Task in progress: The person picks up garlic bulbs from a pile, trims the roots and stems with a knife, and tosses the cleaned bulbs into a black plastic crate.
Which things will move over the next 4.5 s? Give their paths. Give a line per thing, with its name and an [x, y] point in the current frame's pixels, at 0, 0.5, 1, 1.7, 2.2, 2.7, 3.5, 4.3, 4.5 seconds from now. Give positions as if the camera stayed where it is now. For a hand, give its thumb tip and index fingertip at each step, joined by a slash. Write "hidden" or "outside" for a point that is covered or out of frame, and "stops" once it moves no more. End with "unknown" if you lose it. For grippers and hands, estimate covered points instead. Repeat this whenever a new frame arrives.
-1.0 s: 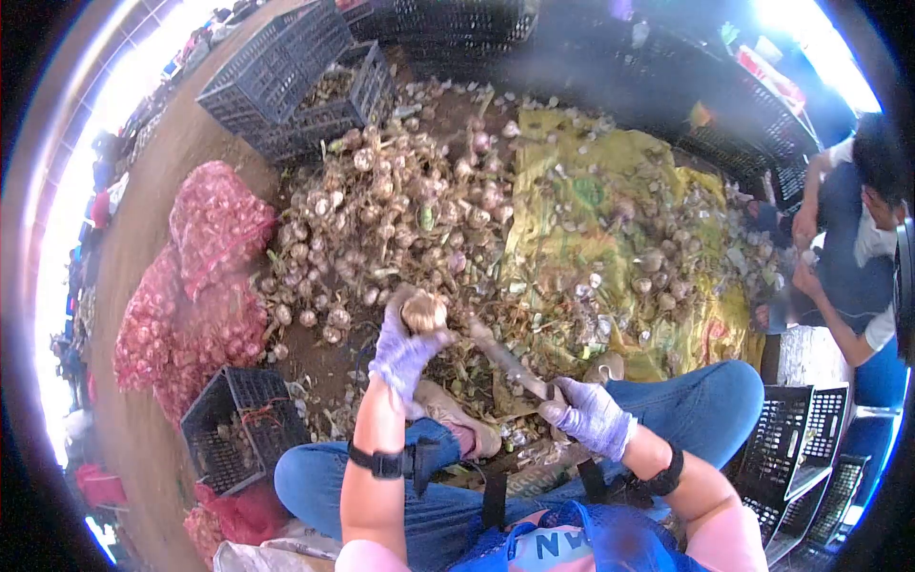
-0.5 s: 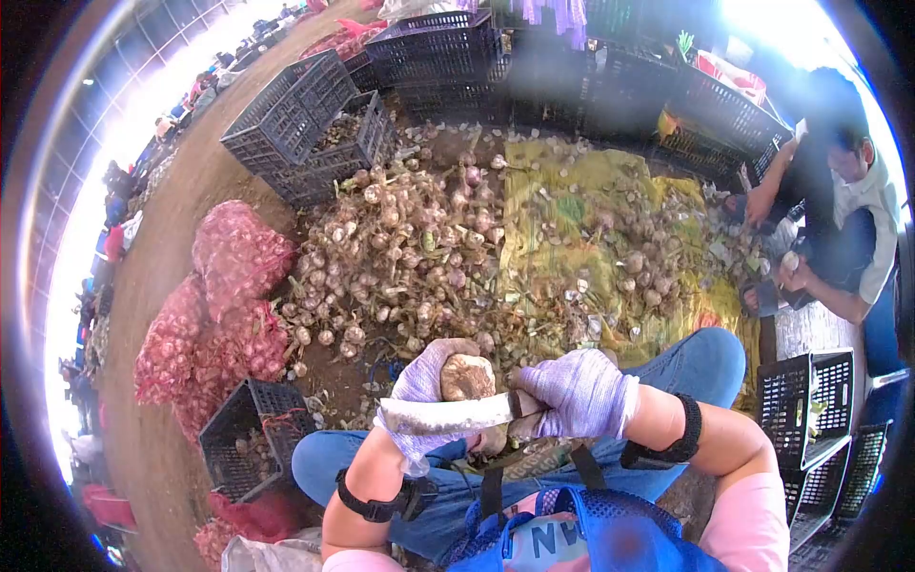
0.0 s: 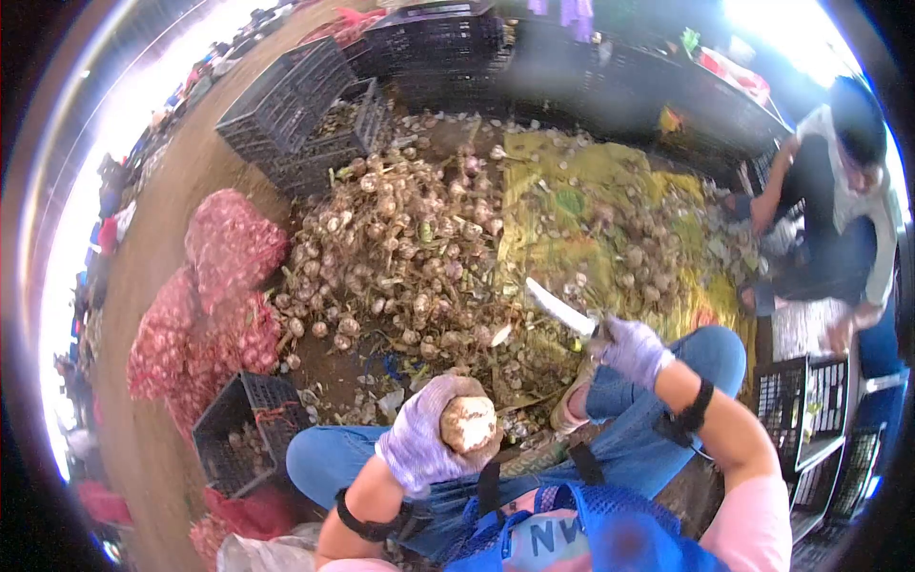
knife with dark handle: [575, 317] [528, 392] [494, 328] [561, 344] [544, 338] [476, 409] [532, 362] [509, 332] [517, 361]
garlic bulb: [469, 423] [467, 420] [491, 376] hidden hidden hidden hidden hidden hidden
garlic bulb: [482, 335] [482, 335] [482, 335] [489, 312] [466, 337] [461, 379] [483, 416] [456, 378] [460, 386]
left hand: [499, 438]/[482, 387] [488, 430]/[475, 410] [443, 332]/[454, 380] [507, 324]/[501, 308] [476, 350]/[463, 323] [485, 415]/[463, 351] [505, 438]/[500, 400] [396, 309]/[424, 349] [396, 318]/[421, 354]
right hand: [580, 351]/[595, 341] [563, 405]/[559, 388] [537, 348]/[523, 376] [565, 324]/[545, 351] [546, 340]/[539, 360] [520, 430]/[539, 402] [561, 391]/[577, 389] [534, 345]/[523, 369] [522, 364]/[527, 391]

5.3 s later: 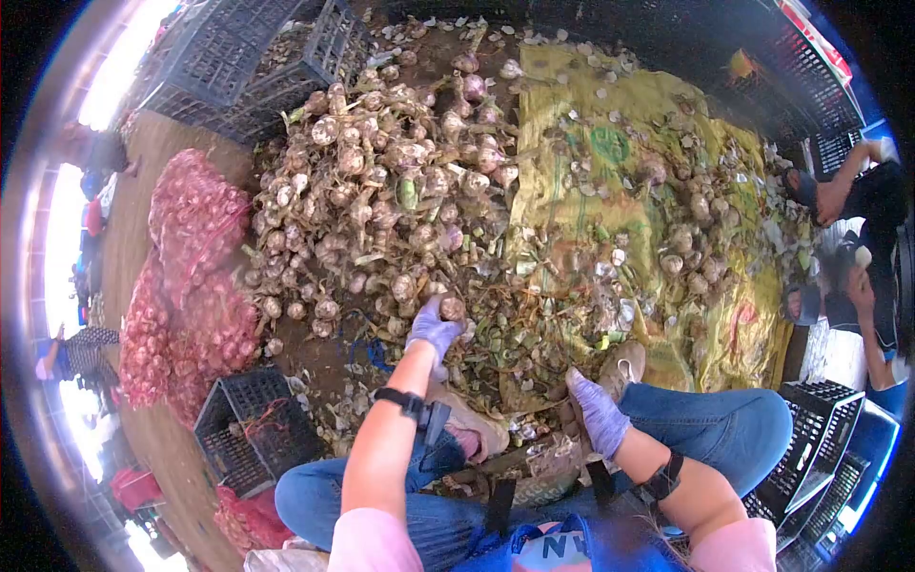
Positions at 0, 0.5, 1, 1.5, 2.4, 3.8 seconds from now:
knife with dark handle: [510, 419] [494, 410] [456, 547] [594, 407] hidden [505, 547]
garlic bulb: [452, 309] [417, 396] [451, 520] [464, 534] [487, 399] hidden
left hand: [463, 324]/[452, 299] [458, 427]/[445, 379] [465, 525]/[472, 509] [505, 552]/[491, 524] [457, 394]/[457, 364] [484, 560]/[449, 491]
right hand: [568, 376]/[550, 396] [523, 450]/[541, 422] [510, 567]/[538, 523] [608, 455]/[636, 431] [567, 444]/[591, 445] [554, 569]/[584, 543]

